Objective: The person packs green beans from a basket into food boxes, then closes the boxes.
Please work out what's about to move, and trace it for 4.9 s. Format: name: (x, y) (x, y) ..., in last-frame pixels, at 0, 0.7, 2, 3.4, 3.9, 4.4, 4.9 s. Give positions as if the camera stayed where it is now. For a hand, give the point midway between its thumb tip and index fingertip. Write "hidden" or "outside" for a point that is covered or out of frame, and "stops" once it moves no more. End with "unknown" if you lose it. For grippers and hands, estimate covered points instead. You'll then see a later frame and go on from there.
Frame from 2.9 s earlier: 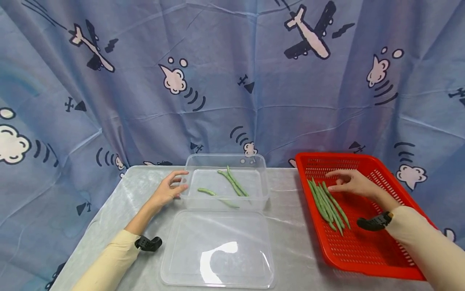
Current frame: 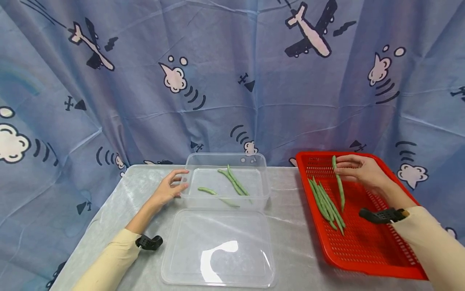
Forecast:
green bean: (340, 184) (333, 166) (266, 162) (219, 193) stops
right hand: (344, 166) (338, 149) (270, 145) (281, 150) (309, 154) (330, 168) (333, 183)

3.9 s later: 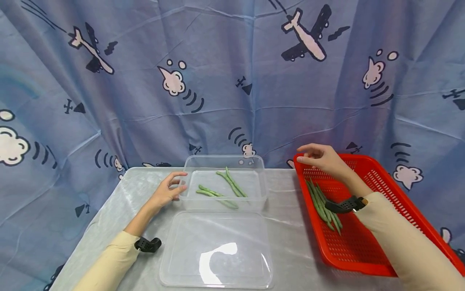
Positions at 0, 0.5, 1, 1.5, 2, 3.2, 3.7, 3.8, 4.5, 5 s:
green bean: (330, 206) (330, 206) (330, 206) (330, 206) (330, 207) (333, 203) (337, 195) (338, 190) (332, 173) (316, 168)
right hand: (306, 156) (327, 169) (330, 184) (327, 187) (326, 187) (329, 181) (337, 173) (340, 169) (335, 151) (319, 144)

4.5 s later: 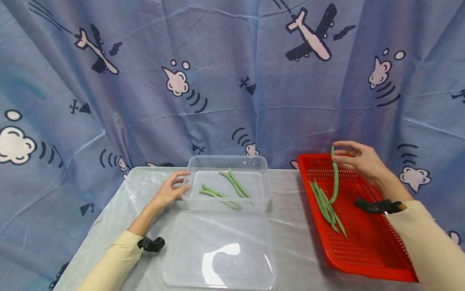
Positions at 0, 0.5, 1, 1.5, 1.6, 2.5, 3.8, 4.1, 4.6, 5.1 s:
green bean: (336, 175) (320, 169) (302, 165) (269, 165) (261, 166) (242, 185) stops
right hand: (340, 152) (323, 145) (299, 140) (271, 142) (265, 143) (248, 155) (319, 150) (331, 158) (335, 176) (332, 190)

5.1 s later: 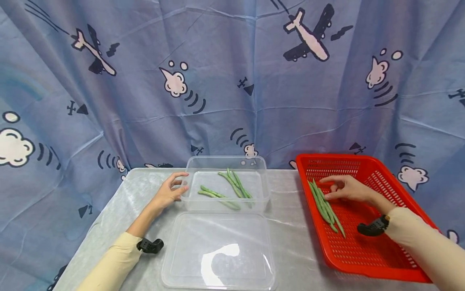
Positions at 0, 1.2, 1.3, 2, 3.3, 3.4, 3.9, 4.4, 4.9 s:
green bean: (332, 211) (333, 211) (333, 210) (336, 199) (315, 169) (312, 167) (295, 162) (265, 163) (244, 172)
right hand: (330, 190) (333, 191) (334, 190) (340, 179) (320, 149) (317, 148) (301, 144) (270, 145) (249, 153)

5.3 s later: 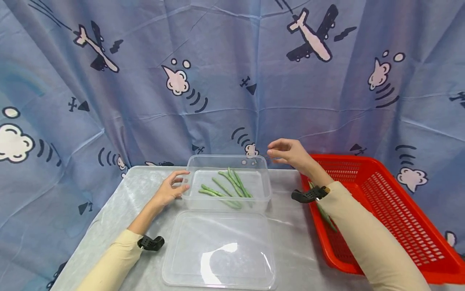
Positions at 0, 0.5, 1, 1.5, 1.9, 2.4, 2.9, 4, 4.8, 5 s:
green bean: (322, 202) (322, 202) (322, 202) (322, 202) (323, 202) (324, 199) (326, 189) (316, 159) (264, 163) (253, 166)
right hand: (276, 151) (320, 166) (323, 185) (322, 188) (325, 188) (327, 183) (330, 169) (323, 139) (270, 141) (258, 144)

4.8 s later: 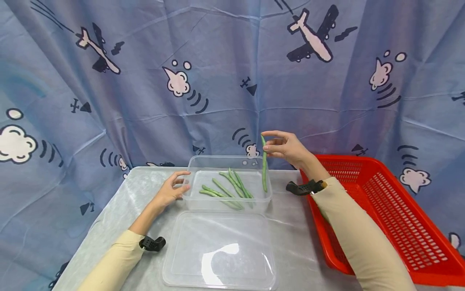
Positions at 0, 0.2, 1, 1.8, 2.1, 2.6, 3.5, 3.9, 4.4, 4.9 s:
green bean: (264, 164) (253, 166) (231, 188) stops
right hand: (270, 142) (259, 145) (260, 152) (312, 155) (323, 165) (326, 186) (326, 190) stops

